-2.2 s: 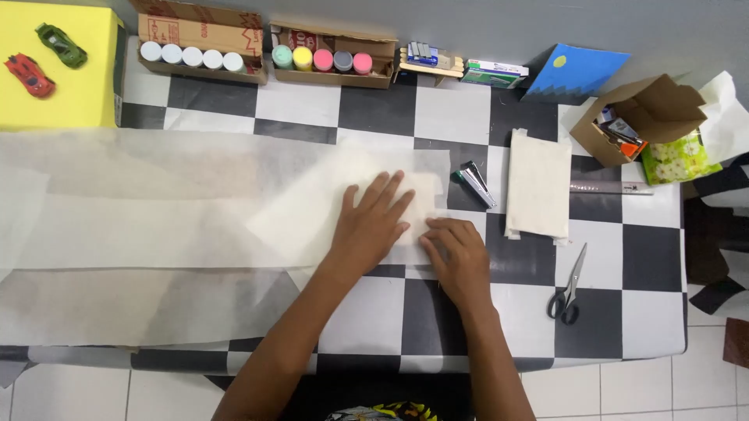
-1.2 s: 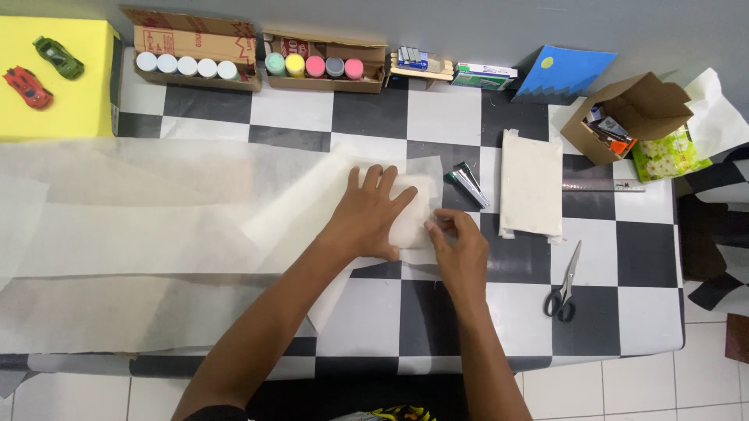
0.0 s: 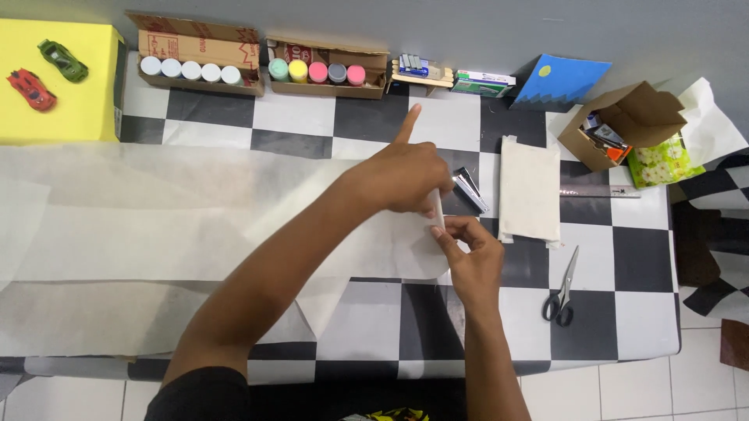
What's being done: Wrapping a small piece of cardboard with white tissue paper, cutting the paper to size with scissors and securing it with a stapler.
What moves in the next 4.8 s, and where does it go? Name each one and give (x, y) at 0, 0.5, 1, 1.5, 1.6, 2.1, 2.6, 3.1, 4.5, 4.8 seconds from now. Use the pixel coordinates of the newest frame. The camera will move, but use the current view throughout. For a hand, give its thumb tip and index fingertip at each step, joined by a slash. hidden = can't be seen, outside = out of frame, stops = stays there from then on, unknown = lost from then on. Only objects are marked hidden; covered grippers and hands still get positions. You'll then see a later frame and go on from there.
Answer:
small tissue-wrapped cardboard piece: (434, 210) (429, 212) (429, 207) (429, 206) (428, 205) (425, 211) (413, 222) (398, 228) (404, 228) (410, 223)
green and metal stapler: (469, 189) (460, 185) (455, 217) (447, 218) (448, 217) (445, 224) (444, 217) (437, 211) (449, 209) (449, 209)
left hand: (433, 219)/(438, 202) (422, 206)/(431, 193) (422, 209)/(435, 198) (420, 208)/(430, 196) (419, 208)/(430, 193) (416, 215)/(430, 199) (426, 233)/(430, 197) (421, 222)/(415, 200) (381, 244)/(361, 216) (343, 267)/(351, 253)
right hand: (431, 231)/(439, 221) (447, 192)/(469, 172) (440, 231)/(443, 201) (437, 227)/(436, 205) (438, 227)/(435, 206) (436, 233)/(432, 212) (437, 226)/(435, 208) (431, 221)/(427, 207) (428, 226)/(426, 218) (434, 222)/(436, 224)

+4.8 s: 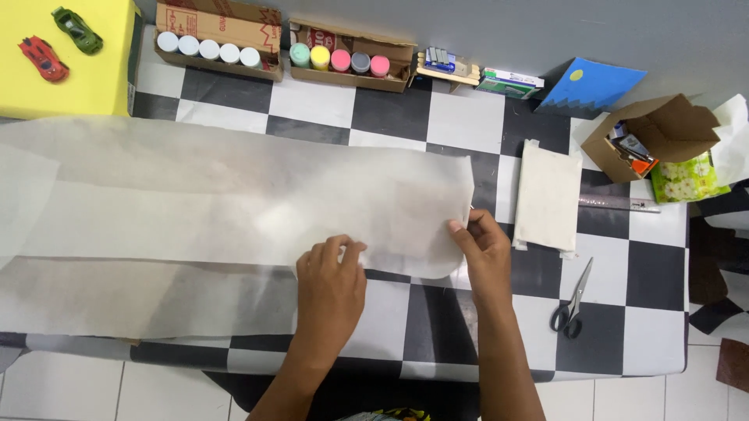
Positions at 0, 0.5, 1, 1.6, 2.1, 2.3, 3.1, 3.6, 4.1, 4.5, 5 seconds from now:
small tissue-wrapped cardboard piece: (426, 222) (418, 223) (387, 217) (392, 210) (382, 200) (392, 206) (385, 201) (397, 204) (402, 215) stops
long white tissue paper strip: (234, 196) (229, 195) (215, 194) (214, 179) (208, 172) (214, 171) (210, 170) (223, 172) stops
green and metal stapler: (472, 213) (472, 213) (472, 213) (472, 213) (472, 213) (472, 213) (468, 210) (407, 258) stops
left hand: (355, 263)/(364, 249) (395, 238)/(378, 216) (393, 224)/(376, 218) (399, 218)/(384, 207) (391, 207)/(375, 196) (403, 215)/(383, 205) (389, 214)/(361, 204) (400, 217)/(369, 198) (401, 231)/(377, 205) (402, 232)/(372, 201) (404, 233)/(375, 211)
right hand: (452, 223)/(453, 225) (441, 224)/(440, 212) (412, 225)/(427, 178) (455, 181)/(447, 187) (411, 236)/(428, 221) (418, 225)/(443, 208) (454, 219)/(474, 200) (402, 260)/(398, 242) (410, 249)/(404, 249) (408, 246)/(404, 254) (407, 244)/(405, 253)

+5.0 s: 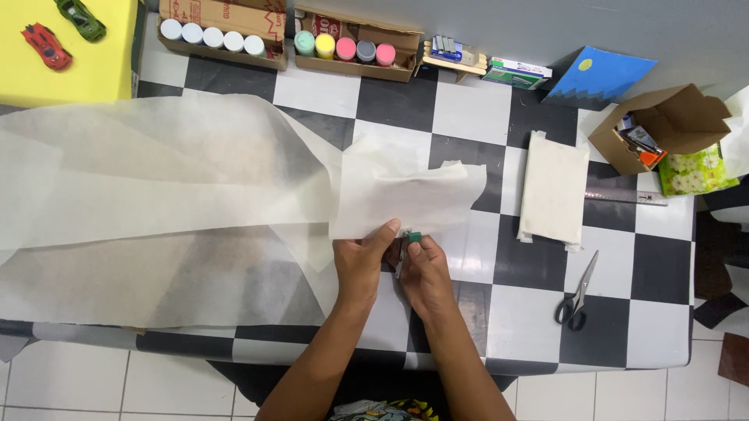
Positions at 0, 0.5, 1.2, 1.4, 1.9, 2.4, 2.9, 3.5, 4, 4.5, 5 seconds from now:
small tissue-wrapped cardboard piece: (405, 205) (404, 204) (370, 180) (371, 189) (442, 206) (430, 225) (415, 221) (412, 220) (395, 233) (385, 243) (370, 217)
long white tissue paper strip: (222, 163) (225, 162) (201, 155) (198, 156) (223, 169) (212, 160) (222, 150) (225, 152) (213, 152) (225, 135) (226, 145)
green and metal stapler: (411, 244) (411, 241) (463, 217) (467, 214) (471, 210) (476, 206) (481, 200) stops
black-handled scissors: (578, 296) (578, 296) (578, 296) (578, 296) (578, 296) (578, 296) (579, 294) (580, 293) (597, 260) (447, 197) (462, 191)
left hand: (404, 225)/(376, 202) (404, 222)/(373, 200) (371, 199)/(343, 187) (379, 209)/(346, 195) (397, 294)/(389, 241) (366, 232)/(351, 210) (344, 192)/(324, 184) (369, 221)/(358, 192) (318, 235)/(317, 245) (323, 180)/(344, 165) (341, 224)/(336, 194)
right hand: (408, 235)/(405, 245) (407, 232)/(402, 241) (454, 217)/(471, 203) (456, 206)/(474, 194) (457, 208)/(454, 180) (509, 188)/(446, 168) (533, 235)/(548, 228) (568, 314)/(581, 307) (563, 284)/(572, 264) (408, 224)/(425, 192) (420, 202)/(435, 194)

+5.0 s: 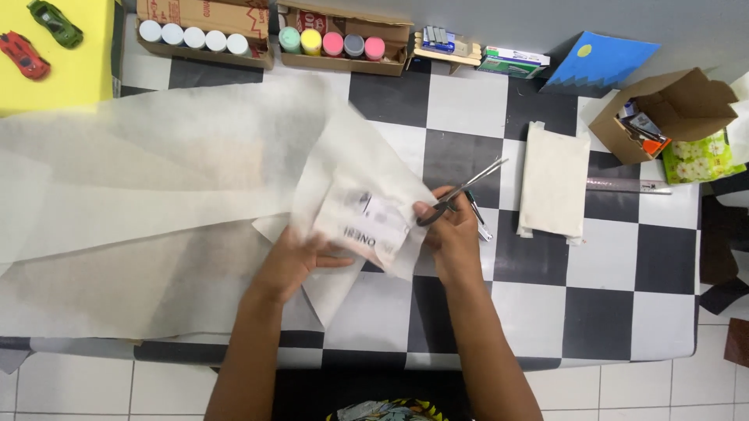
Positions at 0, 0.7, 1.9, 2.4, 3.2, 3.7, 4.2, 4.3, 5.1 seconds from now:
small tissue-wrapped cardboard piece: (364, 222) (347, 230) (350, 244) (347, 245) (348, 248) (355, 252) (359, 258) (360, 258) (363, 264)
long white tissue paper strip: (211, 154) (198, 164) (196, 168) (195, 167) (192, 170) (190, 171) (190, 170) (191, 169) (185, 170)
black-handled scissors: (456, 194) (472, 255) (446, 249) (445, 249) (428, 244) (419, 246) (411, 242) (410, 243) (396, 242)
left hand: (333, 231)/(328, 199) (330, 236)/(319, 213) (345, 247)/(321, 228) (342, 247)/(321, 231) (346, 253)/(323, 235) (346, 256)/(327, 238) (349, 259)/(327, 243) (348, 261)/(328, 243) (353, 264)/(334, 252)
right hand: (414, 204)/(430, 195) (481, 299)/(473, 245) (458, 292)/(456, 245) (455, 283)/(449, 246) (452, 266)/(439, 240) (445, 268)/(436, 245) (437, 269)/(442, 246) (434, 275)/(440, 249) (428, 266)/(434, 250)

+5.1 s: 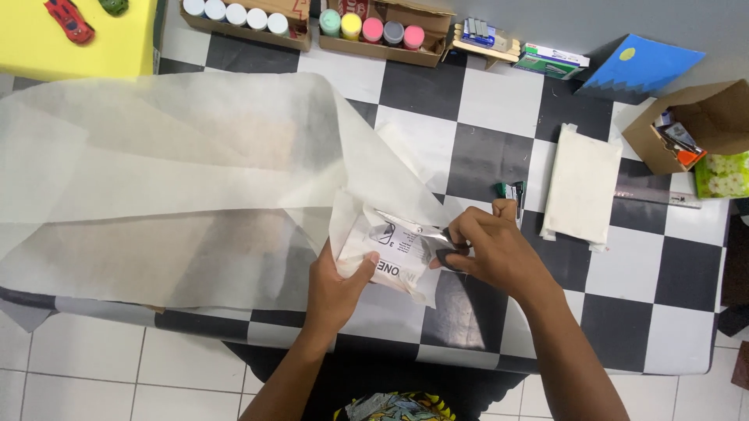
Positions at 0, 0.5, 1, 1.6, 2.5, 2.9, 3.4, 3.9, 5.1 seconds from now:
small tissue-wrapped cardboard piece: (387, 251) (389, 258) (392, 263) (387, 254) (359, 217) (357, 212) (387, 218) (395, 211) (438, 185)
black-handled scissors: (421, 233) (409, 233) (399, 230) (428, 200) (469, 182) (465, 196) (477, 191) stops
left hand: (378, 251)/(358, 237) (378, 259)/(364, 247) (383, 265)/(368, 251) (375, 264)/(363, 244) (353, 240)/(328, 201) (344, 229)/(329, 198) (344, 233)/(334, 191) (358, 217)/(343, 211) (433, 237)/(399, 191)
right hand: (450, 259)/(460, 243) (438, 263)/(447, 241) (420, 261)/(433, 235) (439, 225)/(436, 195) (463, 199)/(470, 178) (474, 191)/(482, 174) (428, 223)/(433, 209) (434, 213)/(446, 216) (418, 212)/(429, 200)

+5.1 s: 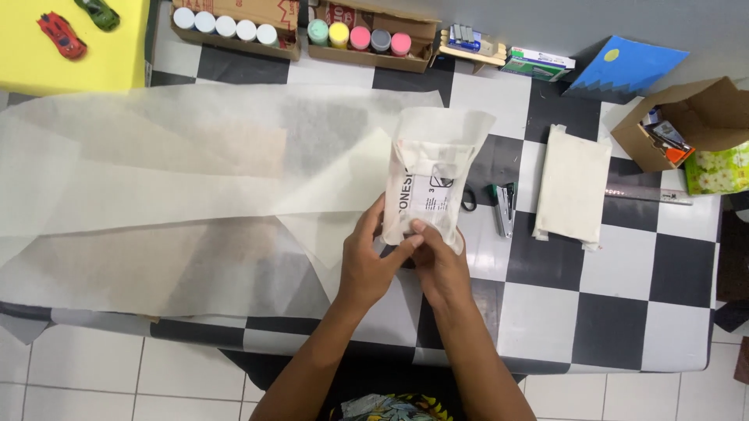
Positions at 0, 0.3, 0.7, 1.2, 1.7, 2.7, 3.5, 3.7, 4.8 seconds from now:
small tissue-wrapped cardboard piece: (427, 187) (418, 192) (418, 193) (411, 193) (409, 191) (388, 169) (383, 180) (381, 181) (394, 195)
green and metal stapler: (503, 208) (503, 208) (503, 208) (503, 208) (503, 208) (443, 234) (438, 238) (449, 235) (449, 241)
left hand: (423, 239)/(389, 194) (400, 217)/(391, 205) (414, 230)/(397, 220) (400, 218)/(391, 222) (404, 219)/(393, 220) (395, 197)/(390, 197) (397, 208)/(387, 200) (391, 206)/(381, 198) (400, 221)/(386, 206)
right hand: (408, 215)/(419, 203) (408, 224)/(420, 210) (411, 220)/(422, 216) (404, 228)/(431, 205) (403, 236)/(422, 211) (434, 245)/(441, 216) (427, 219)/(428, 209) (430, 222)/(433, 213) (443, 220)/(434, 217)

